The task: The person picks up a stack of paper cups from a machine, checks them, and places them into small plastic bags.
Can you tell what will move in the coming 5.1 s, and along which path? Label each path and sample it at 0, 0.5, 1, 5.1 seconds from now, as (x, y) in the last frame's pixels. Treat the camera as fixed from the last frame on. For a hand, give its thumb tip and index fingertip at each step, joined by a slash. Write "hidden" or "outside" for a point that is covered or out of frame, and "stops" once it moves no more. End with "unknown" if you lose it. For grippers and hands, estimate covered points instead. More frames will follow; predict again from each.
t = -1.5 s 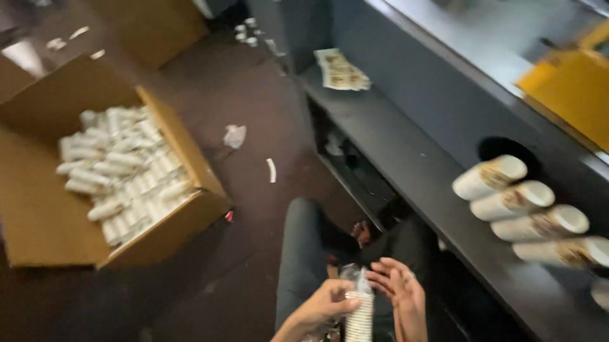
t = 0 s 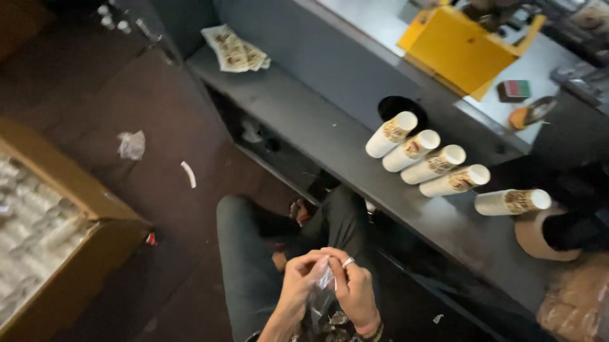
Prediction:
stack of paper cups in clear plastic bag: (323, 290) (337, 303) hidden hidden
stack of printed paper cups: (455, 181) (455, 181) (455, 181) (275, 234)
left hand: (324, 263)/(330, 262) (341, 283)/(337, 286) (362, 278)/(359, 286) (241, 193)/(259, 198)
right hand: (334, 257)/(326, 250) (349, 285)/(352, 296) (404, 304)/(403, 305) unknown

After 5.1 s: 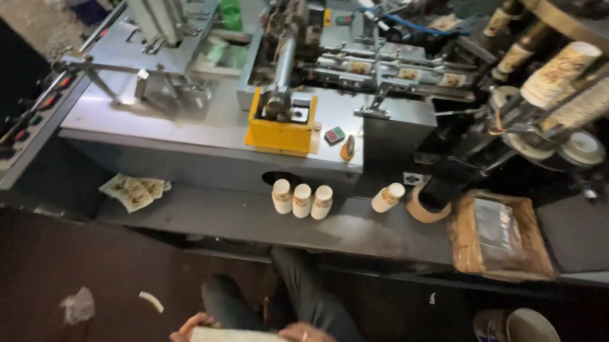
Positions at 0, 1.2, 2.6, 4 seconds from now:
stack of printed paper cups: (238, 335) (348, 195) (331, 209) (331, 209)
stack of printed paper cups: (388, 198) (388, 198) (400, 202) (368, 210)
left hand: (188, 317)/(208, 310) (328, 309)/(334, 308) stops

